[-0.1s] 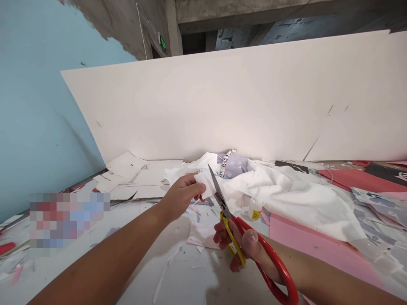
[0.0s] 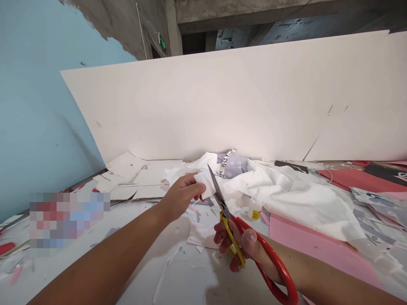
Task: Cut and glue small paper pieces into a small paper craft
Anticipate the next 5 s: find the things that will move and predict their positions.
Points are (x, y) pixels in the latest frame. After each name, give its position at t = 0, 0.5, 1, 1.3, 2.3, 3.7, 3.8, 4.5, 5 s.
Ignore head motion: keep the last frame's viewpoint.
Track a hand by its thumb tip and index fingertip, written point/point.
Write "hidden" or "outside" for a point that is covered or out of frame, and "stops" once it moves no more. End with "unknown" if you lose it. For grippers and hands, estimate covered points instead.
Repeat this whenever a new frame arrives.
left hand: (203, 188)/(202, 193) (204, 187)/(204, 190) (205, 188)/(202, 193) (205, 187)/(203, 192) (205, 186)/(204, 190) (206, 187)/(200, 196) (206, 187)/(200, 196) (206, 182)/(198, 198) (193, 168)/(193, 189)
right hand: (241, 225)/(215, 234) (244, 223)/(227, 245) (233, 216)/(236, 246) (232, 217)/(237, 247) (228, 214)/(239, 244) (236, 213)/(223, 242) (236, 214)/(224, 243) (230, 214)/(234, 247) (235, 206)/(234, 244)

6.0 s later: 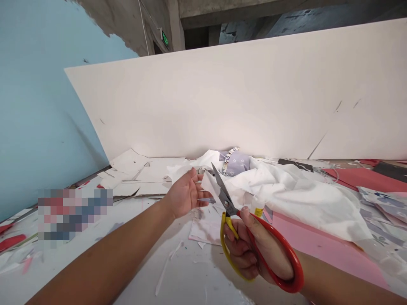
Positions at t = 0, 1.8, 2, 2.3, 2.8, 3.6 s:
left hand: (198, 167)/(208, 179) (206, 178)/(201, 187) (209, 180)/(205, 191) (208, 179)/(204, 189) (209, 180)/(206, 191) (212, 189)/(209, 197)

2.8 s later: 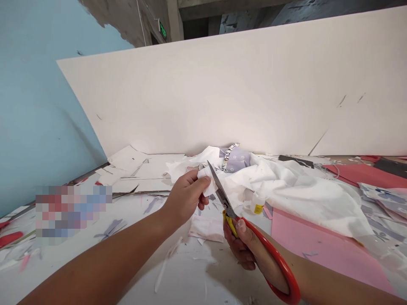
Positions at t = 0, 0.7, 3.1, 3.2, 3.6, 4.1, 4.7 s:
left hand: (208, 177)/(205, 187) (212, 185)/(208, 194) (214, 191)/(204, 201) (214, 191)/(204, 201) (214, 190)/(205, 202) (215, 194)/(206, 205) (215, 189)/(206, 198)

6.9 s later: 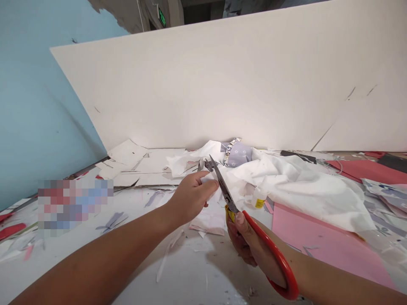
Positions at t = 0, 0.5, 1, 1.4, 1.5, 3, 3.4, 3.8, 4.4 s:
red and yellow scissors: (235, 213) (233, 213) (250, 202) (253, 198) (254, 197) (235, 214) (235, 213) (237, 214) (238, 213)
small white paper piece: (210, 178) (211, 180) (224, 213) (228, 207) (228, 206) (204, 165) (205, 166) (208, 166) (212, 171)
left hand: (214, 184)/(205, 191) (214, 185)/(205, 192) (232, 213)/(225, 217) (230, 217)/(217, 216) (229, 213)/(219, 212) (205, 168)/(202, 174) (206, 169)/(204, 176) (207, 169)/(204, 178) (210, 174)/(207, 181)
right hand: (234, 210)/(243, 243) (233, 211)/(241, 245) (236, 209)/(239, 231) unknown

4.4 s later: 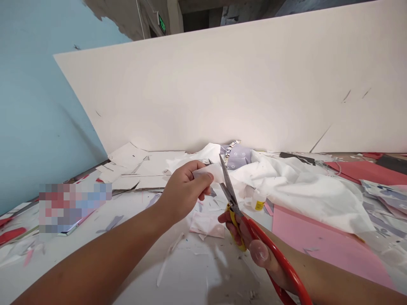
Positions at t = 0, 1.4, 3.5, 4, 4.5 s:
left hand: (210, 177)/(206, 183) (218, 183)/(214, 190) (220, 183)/(211, 190) stops
right hand: (253, 237)/(222, 220) (243, 226)/(243, 242) (244, 220)/(231, 247) unknown

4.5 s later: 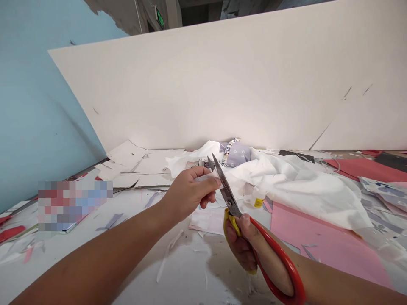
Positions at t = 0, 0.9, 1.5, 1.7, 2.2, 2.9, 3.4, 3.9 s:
red and yellow scissors: (237, 217) (237, 216) (237, 211) (242, 208) (250, 205) (249, 207) (247, 202) (245, 201)
small white paper piece: (211, 177) (211, 180) (212, 179) (219, 199) (221, 209) (228, 204) (220, 198) (220, 198)
left hand: (220, 180)/(212, 188) (220, 186)/(210, 192) (219, 185)/(211, 191) (228, 209)/(223, 207) (228, 221)/(221, 213) (239, 223)/(236, 208) (227, 205)/(221, 205) (223, 205)/(219, 204)
right hand: (242, 214)/(237, 242) (238, 213)/(236, 240) (235, 210)/(235, 242) (239, 204)/(233, 231) (233, 211)/(240, 232) (235, 216)/(240, 231) (234, 210)/(241, 229) (231, 208)/(237, 224)

